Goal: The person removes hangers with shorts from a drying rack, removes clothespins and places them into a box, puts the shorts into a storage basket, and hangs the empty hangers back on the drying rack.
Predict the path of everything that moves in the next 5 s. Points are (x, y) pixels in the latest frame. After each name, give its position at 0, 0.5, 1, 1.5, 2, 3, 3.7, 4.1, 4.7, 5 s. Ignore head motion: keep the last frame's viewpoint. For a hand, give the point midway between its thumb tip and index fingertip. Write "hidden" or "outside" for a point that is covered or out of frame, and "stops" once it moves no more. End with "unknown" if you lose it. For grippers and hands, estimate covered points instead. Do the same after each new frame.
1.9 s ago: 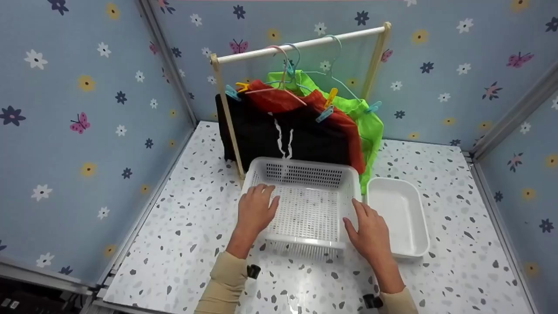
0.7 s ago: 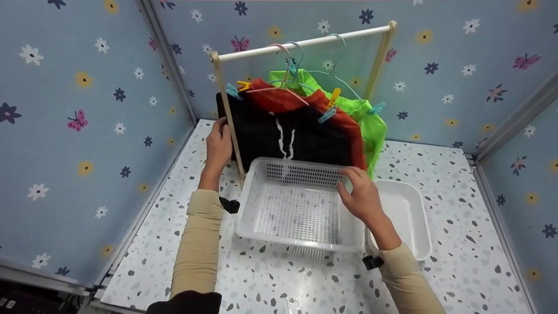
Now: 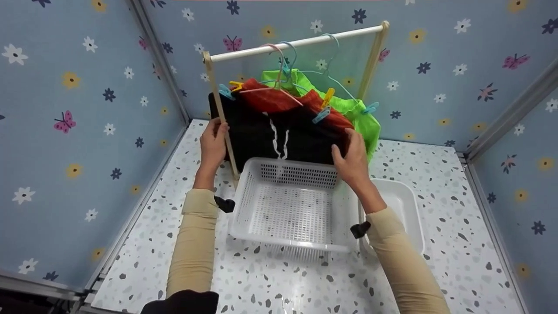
black shorts with white drawstring: (279, 133) (276, 134) (272, 135) (272, 136) (283, 133) (307, 163) (301, 182) (300, 191) (300, 195) (298, 200)
pink hanger: (276, 87) (274, 87) (272, 88) (266, 90) (277, 80) (317, 91) (309, 118) (307, 132) (306, 147) (304, 155)
blue clothespin: (322, 114) (319, 117) (315, 120) (315, 117) (330, 109) (383, 127) (370, 147) (365, 157) (360, 169) (356, 175)
blue clothespin: (226, 92) (224, 90) (223, 87) (223, 97) (226, 84) (240, 98) (237, 125) (234, 143) (238, 158) (237, 167)
left hand: (221, 118) (220, 118) (220, 118) (220, 118) (219, 118) (220, 117) (198, 120) (214, 128) (232, 159) (231, 166)
right hand: (332, 134) (318, 121) (303, 119) (304, 119) (319, 112) (368, 127) (355, 148) (350, 159) (346, 169) (342, 174)

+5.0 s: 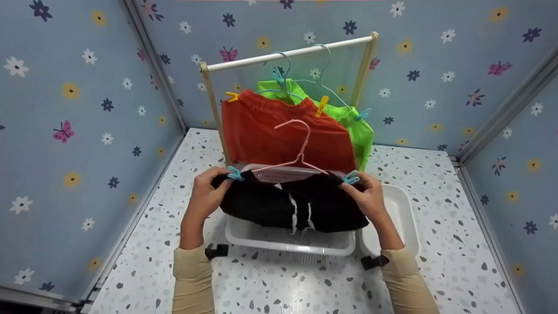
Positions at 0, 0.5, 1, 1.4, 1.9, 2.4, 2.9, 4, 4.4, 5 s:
black shorts with white drawstring: (295, 205) (290, 210) (285, 212) (283, 213) (283, 214) stops
pink hanger: (300, 160) (298, 169) (295, 175) stops
blue clothespin: (350, 179) (346, 188) (338, 195) (335, 199) (335, 202) (342, 202) (352, 200) (380, 185) (376, 190) (372, 191)
blue clothespin: (235, 174) (236, 180) (232, 183) (229, 180) (229, 182) (229, 184) stops
left hand: (228, 172) (228, 177) (224, 179) (218, 177) (218, 179) (218, 181) stops
right hand: (337, 178) (335, 185) (333, 190) (330, 193) (333, 197) (341, 195) (353, 196) (372, 180) (364, 184) (362, 186)

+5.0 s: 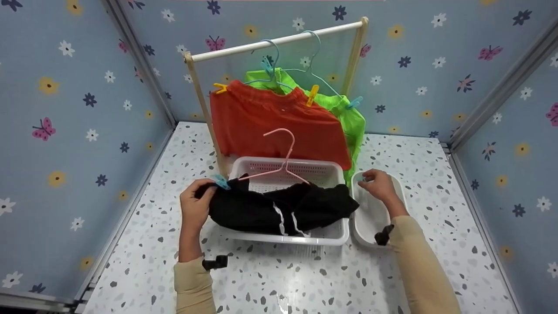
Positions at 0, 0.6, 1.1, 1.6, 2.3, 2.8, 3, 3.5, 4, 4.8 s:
black shorts with white drawstring: (280, 208) (280, 209) (280, 207) (276, 206) (267, 206) (275, 207) (278, 208) (276, 211) stops
pink hanger: (284, 168) (285, 167) (285, 164) (283, 164) (290, 163) (308, 169) (321, 173) (324, 180) (333, 184) (335, 184)
blue clothespin: (364, 181) (363, 188) stops
blue clothespin: (221, 182) (222, 180) (222, 177) (218, 176) (236, 173) (259, 177) (271, 181) (282, 187) (288, 192) (293, 190)
left hand: (210, 179) (210, 177) (207, 175) (203, 173) (213, 169) (231, 175) (242, 177) (256, 181) (263, 186) (261, 187)
right hand: (355, 176) (355, 184) (356, 186) (359, 182) (343, 164) (311, 177) (300, 175) (282, 187) (284, 189) (297, 184)

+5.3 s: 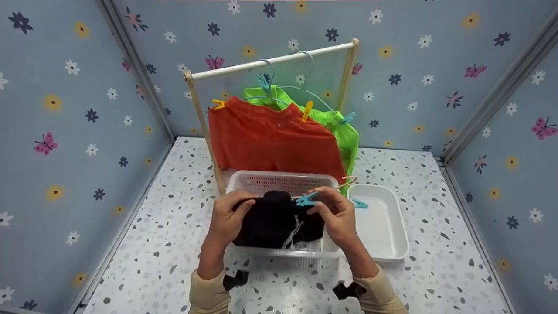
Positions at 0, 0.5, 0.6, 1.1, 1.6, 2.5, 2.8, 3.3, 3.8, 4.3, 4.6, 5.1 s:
pink hanger: (328, 193) (314, 193) (314, 193) (312, 192) (310, 191) (305, 187) (303, 186) (300, 185) (293, 185) (278, 186) stops
blue clothespin: (306, 200) (349, 200) (353, 198) (362, 191) (366, 197) (365, 200) stops
left hand: (251, 196) (243, 194) (242, 194) (238, 194) (236, 193) (229, 194) (228, 194) (226, 194) (226, 199) (231, 206) stops
right hand: (309, 193) (346, 193) (350, 191) (354, 186) (357, 191) (357, 194) (358, 193) (353, 180) (326, 181) (300, 198) stops

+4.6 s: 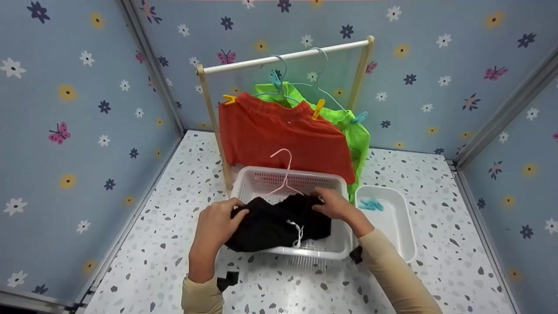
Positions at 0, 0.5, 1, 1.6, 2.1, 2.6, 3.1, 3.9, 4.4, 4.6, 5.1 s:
pink hanger: (285, 184) (287, 185) (271, 178) (274, 183) (261, 180) (249, 179) (246, 175) (271, 180) (289, 190) (296, 192) (311, 191)
left hand: (240, 203) (237, 203) (235, 199) (250, 194) (239, 191) (227, 190) (227, 187) (245, 188) (259, 194) (266, 195) (272, 193)
right hand: (305, 197) (309, 198) (304, 186) (292, 186) (311, 182) (335, 177) (341, 181) (338, 193) (324, 193) (323, 197) (342, 201)

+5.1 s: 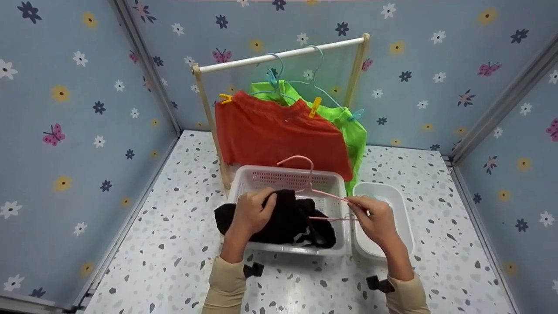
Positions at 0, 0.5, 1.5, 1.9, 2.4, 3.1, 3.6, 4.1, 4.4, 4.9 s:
pink hanger: (310, 189) (340, 182) (380, 181) (382, 181) (371, 180) (331, 172) (298, 148) (268, 119) (256, 110) (239, 106)
left hand: (270, 191) (278, 179) (259, 184) (254, 183) (232, 179) (203, 131) (205, 117) stops
right hand: (340, 198) (367, 198) (406, 203) (406, 206) (393, 207) (354, 212) (326, 195) (297, 164) (281, 151) (262, 143)

